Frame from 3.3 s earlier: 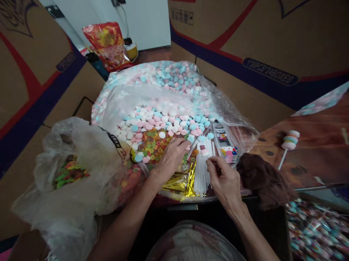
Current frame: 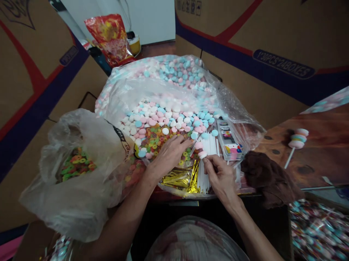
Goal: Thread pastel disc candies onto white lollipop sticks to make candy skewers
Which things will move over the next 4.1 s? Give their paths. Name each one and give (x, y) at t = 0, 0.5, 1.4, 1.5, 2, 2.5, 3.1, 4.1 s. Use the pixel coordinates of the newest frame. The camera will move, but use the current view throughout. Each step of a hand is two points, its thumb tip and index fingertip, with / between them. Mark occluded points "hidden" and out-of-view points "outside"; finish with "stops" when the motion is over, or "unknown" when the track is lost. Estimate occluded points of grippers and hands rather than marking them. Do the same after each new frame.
white stick skewer with pastel candies: (202, 154) (202, 154) (195, 163) (192, 163) (191, 167) (189, 164) (221, 153) (218, 152)
pink disc candy: (198, 146) (199, 146) (189, 153) (186, 154) (184, 159) (187, 158) (218, 144) (216, 144)
green gummy ring: hidden hidden (180, 143) (179, 143) (180, 154) (185, 153) hidden hidden
left hand: (183, 150)/(192, 146) (182, 146)/(188, 147) (181, 144)/(180, 137) (181, 144)/(180, 140) (179, 154)/(181, 152) (182, 155)/(187, 149) (187, 153)/(191, 154) (170, 146)/(175, 142)
right hand: (205, 160)/(204, 166) (205, 159)/(204, 166) (199, 170)/(195, 170) (197, 171)/(193, 171) (195, 172)/(194, 180) (193, 168)/(192, 177) (223, 159)/(220, 160) (221, 158)/(217, 157)

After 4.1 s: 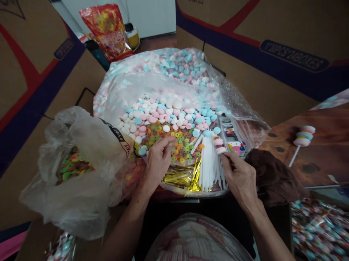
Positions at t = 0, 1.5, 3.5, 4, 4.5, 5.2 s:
left hand: (171, 144)/(176, 140) (176, 177)/(175, 189) (125, 175)/(123, 170) (173, 163)/(175, 158) (169, 143)/(170, 140) (165, 150)/(170, 146)

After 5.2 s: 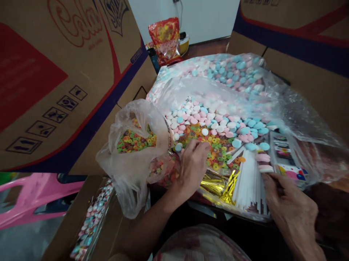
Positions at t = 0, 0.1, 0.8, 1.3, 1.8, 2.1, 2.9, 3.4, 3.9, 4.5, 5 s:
white stick skewer with pastel candies: (266, 168) (265, 168) (264, 165) (265, 164) (269, 164) (267, 164) (265, 164) (264, 167) (245, 169) (241, 166) (237, 165)
pink disc candy: (263, 157) (263, 158) (263, 155) (262, 152) (265, 152) (264, 152) (260, 152) (257, 155) (239, 158) (237, 156) (235, 156)
blue disc candy: hidden hidden hidden hidden (235, 139) (230, 136) (240, 139) (232, 143) (230, 144) (231, 144) (234, 147)
left hand: (206, 150)/(210, 147) (192, 172)/(199, 167) (156, 168)/(160, 157) (227, 141)/(235, 139) (234, 141)/(238, 136) (226, 140)/(231, 136) (232, 145)/(239, 150) (232, 144)/(231, 138) (228, 147)/(231, 138) (229, 147)/(232, 142) (229, 148)/(235, 147)
right hand: (267, 176)/(265, 173) (268, 175)/(266, 174) (267, 173)/(260, 172) (270, 175)/(262, 171) (273, 175)/(265, 170) (273, 174)/(264, 170) (272, 174)/(263, 171) (269, 178)/(262, 175) (253, 179)/(245, 178) (247, 173)/(242, 181) (242, 173)/(236, 179)

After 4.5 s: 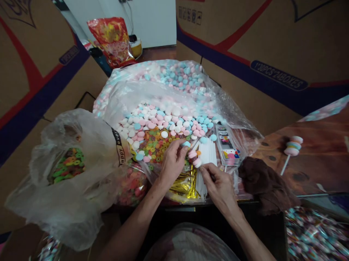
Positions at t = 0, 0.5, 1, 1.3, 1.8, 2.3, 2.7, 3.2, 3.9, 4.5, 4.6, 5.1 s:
white stick skewer with pastel candies: (197, 162) (194, 162) (194, 159) (200, 159) (298, 151) (276, 151) stops
pink disc candy: (193, 154) (191, 155) (191, 153) (196, 152) (293, 142) (275, 143) stops
blue disc candy: (187, 144) (189, 147) (189, 147) (192, 146) (288, 135) (274, 136) stops
white lollipop stick: hidden hidden hidden hidden hidden hidden (217, 152) (220, 154) (213, 156) (210, 155) (210, 155) (200, 160)
pale pink disc candy: hidden hidden hidden hidden hidden hidden (183, 138) hidden hidden (193, 154) (192, 154) (183, 149)
light blue disc candy: hidden hidden hidden hidden (204, 138) (204, 138) (204, 138) (202, 144) (199, 152) hidden hidden hidden
left hand: (186, 147)/(188, 142) (186, 148)/(191, 146) (186, 148)/(190, 144) (188, 147)/(189, 137) (193, 142)/(197, 141) (195, 134)/(200, 132) (183, 140)/(188, 136) (204, 142)/(210, 140) (195, 149)/(197, 142) (193, 153)/(195, 149) (194, 152)/(195, 150) (187, 148)/(185, 144)
right hand: (202, 168)/(200, 175) (198, 168)/(196, 175) (197, 163)/(195, 171) (207, 165)/(202, 169) (307, 156)/(296, 156) (212, 159)/(211, 157) (213, 157)/(211, 159) (219, 161)/(217, 161) (199, 152)/(202, 153) (197, 153)/(200, 154) (197, 153)/(199, 153) (201, 165)/(194, 163)

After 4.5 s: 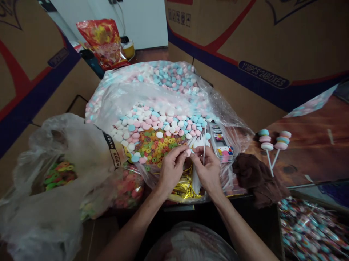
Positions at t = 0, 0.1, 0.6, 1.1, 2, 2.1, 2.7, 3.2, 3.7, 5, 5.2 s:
white lollipop stick: (204, 154) (204, 154) (195, 158) (187, 163) (180, 165) (180, 166) (200, 165) (196, 167) (196, 168) (196, 165) (195, 165)
pale pink disc candy: (188, 153) (187, 153) (178, 148) (175, 145) (175, 154) (178, 160) (197, 160) (193, 162) (193, 163) (194, 159) (193, 159)
light blue disc candy: hidden hidden hidden hidden (174, 151) (178, 157) (196, 156) (192, 158) (192, 159) (193, 155) (192, 156)
left hand: (188, 152)/(190, 148) (189, 151)/(189, 149) (182, 147)/(180, 144) (175, 144)/(175, 138) (174, 155)/(176, 149) (177, 160)/(180, 154) (178, 153)/(182, 152) (178, 159)/(181, 159) (176, 153)/(179, 154) (171, 135)/(175, 133) (173, 133)/(175, 127)
right hand: (192, 152)/(195, 153) (191, 152)/(194, 152) (196, 163)/(189, 162) (193, 172)/(186, 164) (181, 167)/(176, 171) (180, 166)/(178, 174) (198, 164)/(196, 171) (195, 168)/(192, 171) (194, 170)/(192, 173) (195, 163)/(192, 168) (194, 164)/(192, 170)

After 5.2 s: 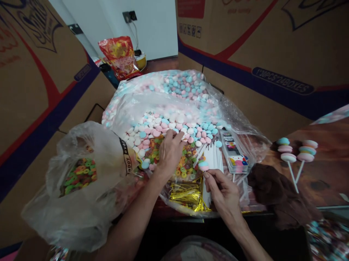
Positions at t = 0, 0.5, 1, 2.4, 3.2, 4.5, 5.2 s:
white lollipop stick: (207, 175) (205, 175) (205, 173) (197, 176) (194, 177) (216, 172) (213, 171)
pale pink disc candy: (204, 168) (203, 168) (203, 168) (195, 172) (192, 172) (215, 168) (211, 166)
light blue disc candy: (203, 165) (202, 164) (201, 164) (193, 168) (190, 169) (213, 164) (210, 163)
white disc candy: hidden hidden (172, 135) (182, 151) (183, 157) (210, 156) (206, 155)
left hand: (183, 140)/(185, 134) (182, 140)/(185, 137) (176, 139)/(176, 135) (185, 153)/(183, 145) (184, 160)/(186, 155) (194, 155)/(198, 154) (194, 154)/(197, 152)
right hand: (206, 174)/(203, 179) (204, 174)/(201, 179) (204, 174)/(201, 179) (199, 179)/(194, 180) (194, 178)/(194, 186) (215, 171)/(212, 177) (213, 173)/(209, 173)

